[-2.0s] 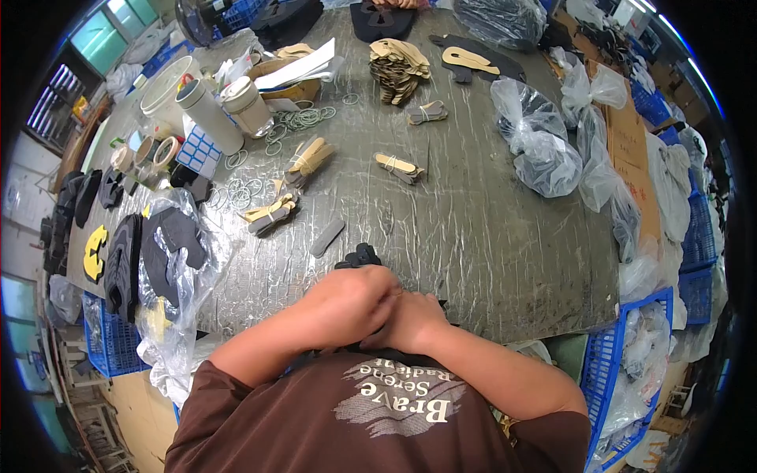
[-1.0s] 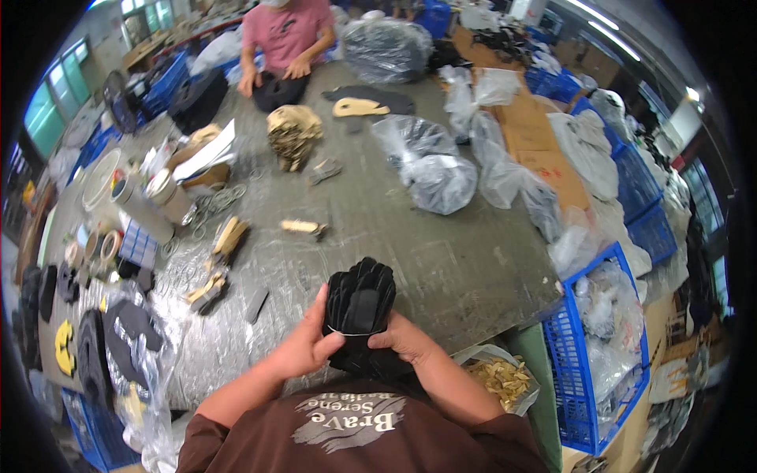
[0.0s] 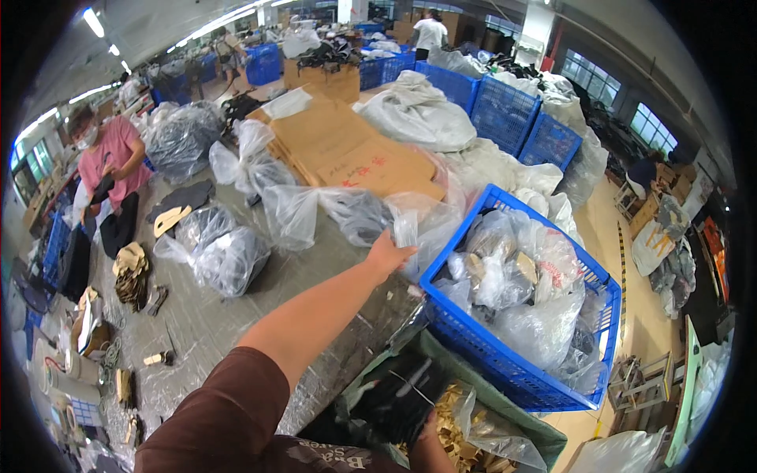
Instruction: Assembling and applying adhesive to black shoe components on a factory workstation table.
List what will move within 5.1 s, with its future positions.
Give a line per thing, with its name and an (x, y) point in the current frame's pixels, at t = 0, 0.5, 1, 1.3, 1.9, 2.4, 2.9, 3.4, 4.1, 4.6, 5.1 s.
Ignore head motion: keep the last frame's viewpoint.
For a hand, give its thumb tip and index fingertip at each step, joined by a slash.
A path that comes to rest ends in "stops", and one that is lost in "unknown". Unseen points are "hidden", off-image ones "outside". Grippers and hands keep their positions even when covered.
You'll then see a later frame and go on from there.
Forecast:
thick banded stack of black shoe pieces: (402, 396) (431, 378) (421, 392) (427, 387) (372, 370) (328, 335) (320, 317) (371, 290) (436, 228) stops
clear plastic bag: (416, 227) (345, 273) (309, 299) (321, 340) (307, 386) (297, 381) (288, 370) (348, 374) (395, 274) (362, 359) (362, 359)
knotted plastic bags of dark parts: (218, 251) (218, 251) (218, 251) (218, 251) (218, 251) (218, 251) (218, 251) (218, 251) (226, 253) (233, 294) (243, 317)
left hand: (411, 244)/(403, 239) (249, 339)/(258, 337) (383, 295)/(370, 288) (382, 341)/(382, 341) (342, 413)/(358, 407) (340, 430)/(352, 427) (383, 387)/(382, 367) (354, 412)/(364, 389) (234, 247)/(220, 228) (245, 351)/(240, 326) (226, 364)/(226, 340)
right hand: (422, 402)/(386, 375) (465, 388)/(434, 347) (461, 404)/(424, 360) (471, 385)/(431, 340) (378, 355)/(352, 328) (356, 334)/(324, 324) (324, 315)/(304, 305) (383, 278)/(363, 271) (393, 355)/(398, 344) (273, 324)/(267, 296) (287, 392)/(274, 376)

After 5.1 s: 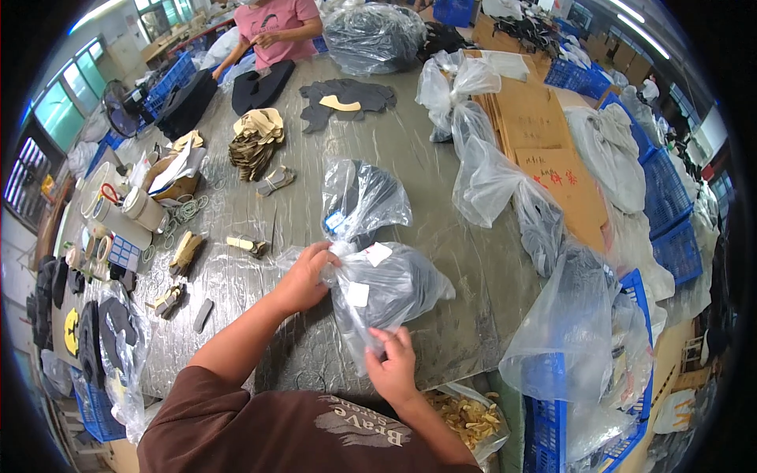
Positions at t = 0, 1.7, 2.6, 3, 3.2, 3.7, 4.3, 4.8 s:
knotted plastic bags of dark parts: (373, 254) (435, 147) stops
clear plastic bag with blue label: (511, 199) (577, 330) (313, 303) (244, 279) (201, 271) (298, 275) (351, 310) (357, 294)
large stack of black angular fabric pieces: (543, 234) hidden (326, 322) (286, 295) (263, 313) (305, 268) stops
left hand: (320, 286)/(336, 265) (448, 283)/(452, 193) (265, 350)/(267, 329) (159, 187)/(172, 161) (113, 158)/(126, 131) (291, 281)/(274, 229) (370, 280)/(355, 239) (391, 371)/(417, 351)
right hand: (373, 353)/(372, 332) (607, 241)/(595, 256) (376, 363)/(370, 350) (421, 152)/(406, 151) (405, 64)/(387, 75) (452, 182)/(445, 137) (473, 240)/(438, 188) (431, 343)/(432, 285)

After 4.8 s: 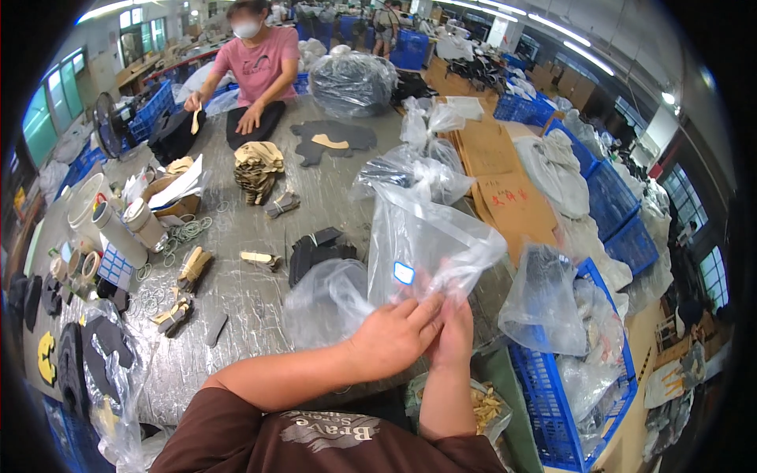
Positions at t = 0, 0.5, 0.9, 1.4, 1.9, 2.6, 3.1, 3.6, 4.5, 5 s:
clear plastic bag with blue label: (402, 263) (421, 278) (435, 280) (424, 320) (531, 234) (502, 258) stops
large stack of black angular fabric pieces: (331, 260) (331, 260) (331, 260) (331, 260) (331, 260) (321, 276) (308, 307) (277, 362) (265, 314) (259, 325)
pale rubber band: hidden hidden hidden (340, 279) (340, 279) (327, 288) (312, 304) (304, 343) (293, 310) (279, 339)
left hand: (419, 338)/(439, 314) (411, 368)/(432, 344) (382, 343)/(404, 304) (394, 325)/(424, 308) (392, 326)/(406, 305) (300, 293)/(293, 269) (301, 339)/(290, 333) (284, 353)/(296, 316) (286, 318)/(284, 317) (273, 350)/(272, 352)
right hand: (452, 299)/(438, 267) (468, 290)/(452, 272) (472, 292)/(462, 275) (402, 332)/(410, 304) (510, 250)/(531, 238) (345, 342)/(343, 282) (321, 334)/(330, 276) (310, 377)/(284, 313) (295, 335)/(306, 285) (298, 351)/(278, 322)

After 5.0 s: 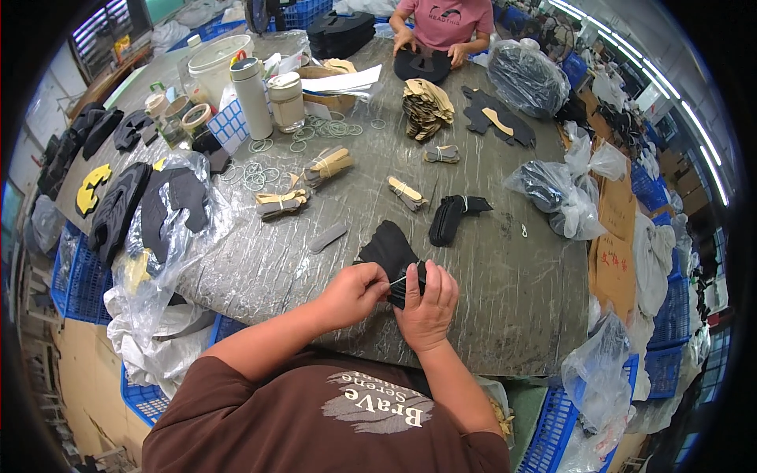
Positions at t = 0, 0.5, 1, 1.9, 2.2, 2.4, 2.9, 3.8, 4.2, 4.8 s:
large stack of black angular fabric pieces: (393, 258) (410, 262) (375, 284) (380, 258) (378, 256) (377, 258) (372, 265) (380, 260) (381, 258) (377, 253)
pale rubber band: (400, 280) (424, 280) (371, 281) (381, 245) (371, 256) (371, 252) (364, 245) hidden hidden hidden
left hand: (384, 287)/(381, 289) (392, 283)/(385, 281) (361, 282)/(376, 255) (374, 248)/(367, 246) (371, 244)/(365, 245) (371, 245)/(367, 250) (350, 251)/(345, 257) (279, 157)/(282, 146) (372, 296)/(375, 225) (352, 209)/(358, 197)
right hand: (399, 299)/(413, 264) (405, 295)/(456, 255) (389, 319)/(392, 247) (374, 288)/(392, 229) (371, 286)/(392, 229) (371, 287)/(391, 229) (385, 296)/(388, 233) (391, 293)/(393, 225) (379, 288)/(387, 216) (375, 292)/(406, 223)

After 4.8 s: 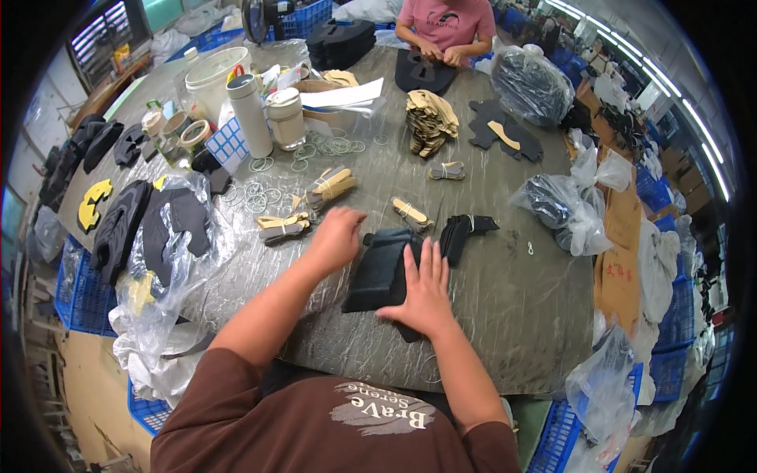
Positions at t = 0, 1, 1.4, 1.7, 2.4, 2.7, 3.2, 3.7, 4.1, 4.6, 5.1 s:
large stack of black angular fabric pieces: (382, 274) (392, 267) (397, 262) (408, 254) (412, 245) (412, 245) (412, 245) (400, 258) (412, 253) (407, 241) (404, 241)
small bundle of black L-shaped pieces: (459, 233) (459, 233) (454, 231) (482, 236) (483, 314) (478, 307) (444, 330) (384, 298) (410, 295) (374, 278) (374, 282)
pale rubber band: (472, 222) (472, 222) (470, 246) (469, 263) (464, 305) (479, 292) hidden hidden hidden hidden hidden
left hand: (356, 231)/(362, 219) (397, 330)/(402, 317) (377, 297)/(392, 275) (391, 284)/(404, 261) (437, 329)/(442, 315) (421, 350)/(424, 340) (389, 279)/(392, 250) (358, 294)/(363, 263) (385, 289)/(394, 253) (291, 259)/(290, 247) (299, 245)/(309, 233)
right hand: (380, 314)/(411, 246) (432, 270)/(435, 253) (479, 227)/(475, 202) (492, 255)/(498, 234) (474, 293)/(451, 276) (497, 282)/(478, 279) (442, 318)/(444, 280) (439, 355)/(455, 333) (435, 347)/(439, 350) (387, 292)/(408, 250) (385, 305)/(402, 258)

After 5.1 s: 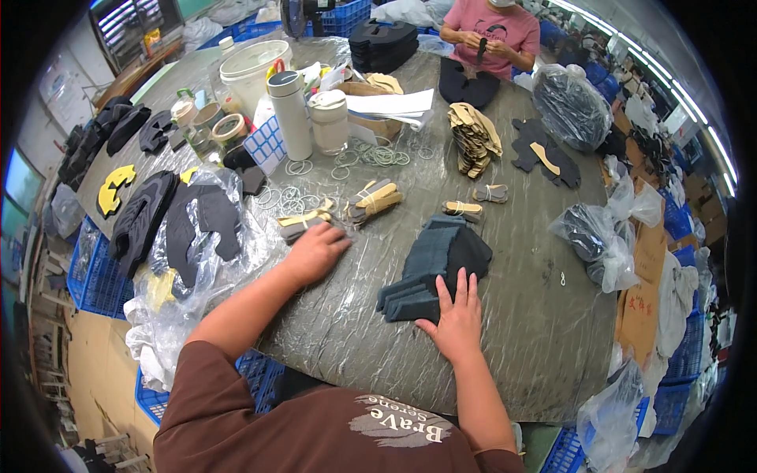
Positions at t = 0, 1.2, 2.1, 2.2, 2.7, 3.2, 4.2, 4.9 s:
large stack of black angular fabric pieces: (442, 260) (444, 275) stops
small bundle of black L-shaped pieces: (410, 303) (435, 324) stops
thick bundle of tan and gray strips: (374, 201) (347, 291) (329, 285) (330, 284) (332, 283) (335, 269) (340, 242) (340, 242)
small stack of gray strips: hidden hidden hidden hidden hidden hidden (354, 292) (325, 285)
left hand: (334, 255)/(346, 244) (332, 310)/(336, 265) (303, 301)/(328, 277) (311, 305)/(330, 275) (321, 305)/(331, 271) (325, 290)/(333, 264) (335, 298)/(342, 285) (308, 295)/(308, 278)
right hand: (417, 325)/(440, 279) (358, 280)/(366, 262) (349, 298)/(354, 273) (345, 302)/(351, 276) (344, 297)/(356, 281) (341, 298)/(348, 289) (350, 294)/(361, 287) (331, 295)/(337, 278)

